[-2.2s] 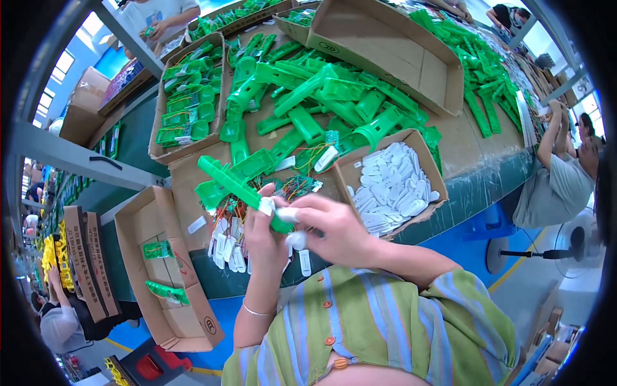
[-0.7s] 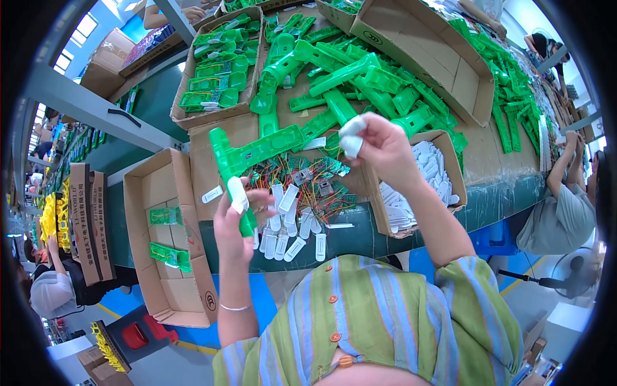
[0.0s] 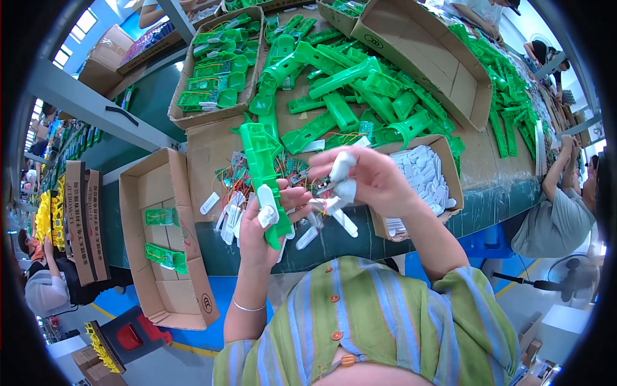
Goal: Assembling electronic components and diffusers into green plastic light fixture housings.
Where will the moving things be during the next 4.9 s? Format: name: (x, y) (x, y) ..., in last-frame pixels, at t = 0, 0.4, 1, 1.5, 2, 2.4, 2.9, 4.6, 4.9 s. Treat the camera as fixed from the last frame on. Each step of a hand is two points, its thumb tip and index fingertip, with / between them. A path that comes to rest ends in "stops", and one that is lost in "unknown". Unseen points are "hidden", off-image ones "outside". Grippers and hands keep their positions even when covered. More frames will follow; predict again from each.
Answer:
green plastic housing: (264, 181) (237, 181) (253, 183) (244, 189) (243, 185) (255, 183) (254, 185) stops
circuit board with wires and white LED strips: (323, 198) (303, 170) (305, 191) (295, 194) (277, 215) (274, 220) hidden (282, 217) (280, 216)
white oval plastic piece: (266, 202) (241, 197) (269, 210) (260, 216) (245, 212) (254, 219) (256, 223) (266, 229) (268, 231)
left hand: (276, 210)/(287, 183) (242, 208)/(255, 180) (277, 218)/(267, 181) (271, 223)/(266, 186) (249, 220)/(257, 184) (250, 225)/(265, 191) (259, 230)/(266, 200) (296, 228)/(274, 195) (298, 225)/(267, 197)
right hand: (340, 186)/(335, 175) (311, 146)/(307, 133) (304, 201)/(297, 177) (304, 191)/(308, 179) (293, 207)/(293, 195) (287, 216)/(277, 205) (296, 239)/(290, 225) (301, 236)/(301, 214) (296, 236)/(298, 212)

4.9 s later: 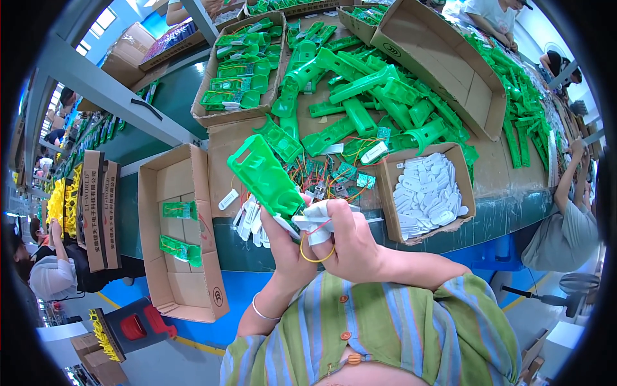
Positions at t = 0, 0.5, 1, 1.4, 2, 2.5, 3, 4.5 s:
green plastic housing: (271, 183) (306, 195) (287, 182) (265, 180) (315, 206) (321, 227) (257, 212) (179, 226)
green plastic housing: (362, 85) (362, 85) (362, 85) (362, 85) (362, 85) (362, 85) (362, 85) (335, 180)
circuit board with wires and white LED strips: (298, 211) (312, 232) (299, 210) (270, 203) (315, 234) (317, 260) (268, 241) (184, 227)
white oval plastic piece: (285, 225) (293, 229) (296, 229) (298, 230) (301, 230) hidden hidden hidden
left hand: (315, 221)/(287, 192) (319, 239)/(295, 194) (285, 205)/(288, 179) (265, 188)/(258, 169) (326, 237)/(315, 198) (328, 268)/(328, 222) (266, 248)/(252, 216) (351, 219)/(335, 180)
right hand: (313, 231)/(315, 208) (339, 195)/(337, 175) (356, 181)/(348, 163) (344, 192)/(343, 183) (336, 168)/(340, 163) (340, 181)/(324, 166) (328, 160)/(319, 133) (415, 188)/(413, 178)

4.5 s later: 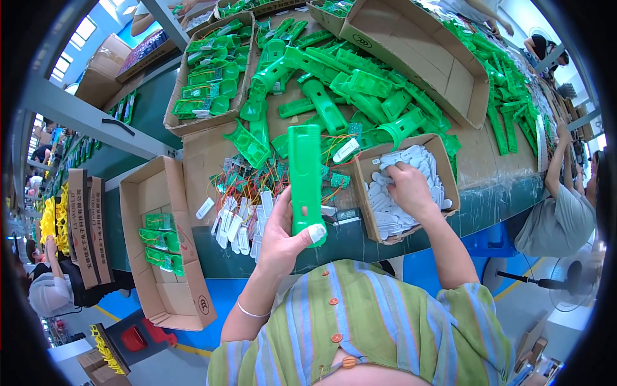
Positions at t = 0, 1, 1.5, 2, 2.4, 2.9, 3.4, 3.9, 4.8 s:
green plastic housing: (306, 183) (277, 204) (236, 203) (318, 237) (231, 207) (230, 144) (245, 177) (209, 166) (241, 199)
circuit board with wires and white LED strips: hidden hidden hidden hidden hidden (329, 177) (305, 170) (285, 124) (298, 204)
white oval plastic piece: hidden (296, 221) (250, 221) (254, 228) (258, 233) (239, 152) (259, 203) (221, 182) (263, 226)
left hand: (321, 225)/(303, 184) (293, 235)/(269, 196) (258, 225)/(254, 198) (339, 261)/(314, 223) (278, 228)/(267, 200) (236, 161)/(241, 143) (260, 194)/(271, 173) (229, 188)/(234, 161) (266, 229)/(259, 194)
right hand: (394, 184)/(391, 174) (304, 231)/(307, 220) (342, 174)/(336, 156) (311, 199)/(297, 184) (349, 155)/(340, 140) (343, 181)/(338, 175) (320, 157)/(310, 143) (324, 111)/(306, 102) (318, 200)/(312, 194)

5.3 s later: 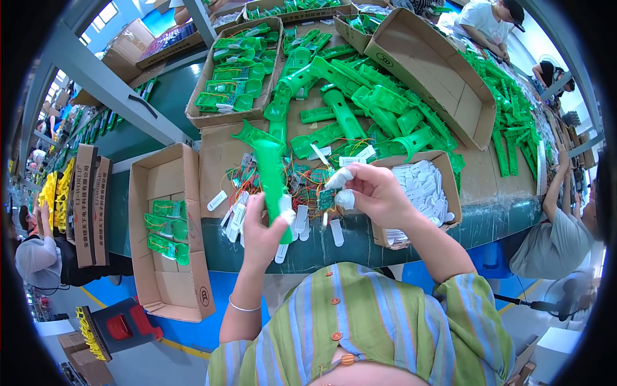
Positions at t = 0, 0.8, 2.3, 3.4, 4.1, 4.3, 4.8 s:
green plastic housing: (274, 188) (300, 186) (300, 186) (286, 192) stops
circuit board with wires and white LED strips: (326, 199) (315, 222) (323, 207) (354, 191) (291, 225) stops
white oval plastic piece: (286, 207) hidden hidden hidden (277, 218) stops
left hand: (286, 218)/(279, 195) (296, 213)/(302, 208) (283, 215)/(283, 201) (288, 225)/(273, 197) (268, 222)/(291, 198) (266, 223)/(288, 199) (278, 225)/(292, 204)
right hand: (340, 201)/(330, 188) (328, 216)/(326, 204) (337, 208)/(332, 200) (366, 198)/(368, 180) (310, 225)/(303, 212) (313, 225)/(304, 211) (314, 240)/(307, 221)

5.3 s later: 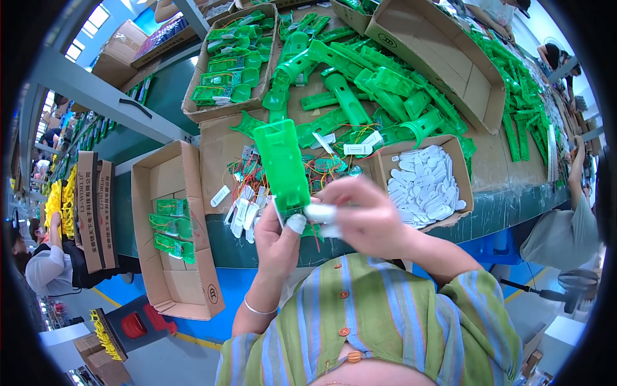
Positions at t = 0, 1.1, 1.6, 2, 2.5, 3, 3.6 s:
green plastic housing: (284, 172) (254, 167) (260, 186) (261, 189) (262, 197) (305, 203) (304, 211)
circuit board with wires and white LED strips: (295, 212) (261, 198) (290, 216) (297, 221) (298, 220) hidden hidden
white oval plastic piece: (278, 212) hidden (269, 224) (278, 230) (282, 235) (292, 233) (302, 231)
left hand: (295, 215)/(296, 190) (253, 206)/(238, 167) (297, 222)/(281, 195) (301, 227)/(281, 200) (310, 229)/(284, 204) (317, 244)/(296, 206) (317, 247)/(297, 189)
right hand: (331, 221)/(322, 205) (350, 203)/(339, 198) (306, 228)/(303, 206) (305, 237)/(305, 212) (306, 240)/(309, 219) (318, 195)/(306, 177) (342, 169)/(318, 139)

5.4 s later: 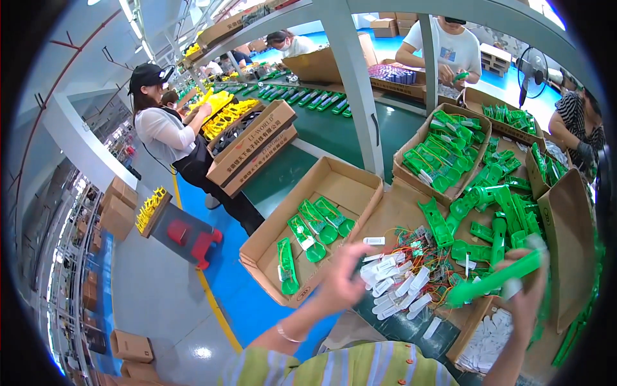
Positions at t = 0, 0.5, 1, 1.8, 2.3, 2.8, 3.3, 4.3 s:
green plastic housing: (494, 280) (425, 284) (411, 274) (425, 284) (441, 294) (433, 294) (419, 264) (417, 256)
circuit board with wires and white LED strips: hidden hidden hidden hidden hidden hidden (477, 278) (447, 306)
white oval plastic piece: hidden hidden hidden hidden (441, 314) (429, 315) (417, 276) (407, 295)
left hand: (370, 279)/(367, 253) (429, 291)/(432, 282) (409, 296)/(411, 272) (419, 313)/(421, 274) (432, 331)/(434, 278) (424, 324)/(429, 277) (416, 282)/(422, 265) (419, 294)/(432, 257)
right hand: (509, 278)/(527, 243) (484, 349)/(488, 339) (489, 330)/(494, 325) (495, 319)/(498, 313) (440, 318)/(448, 311) (439, 314)/(442, 310) (487, 283)/(486, 276) (460, 302)/(461, 289)

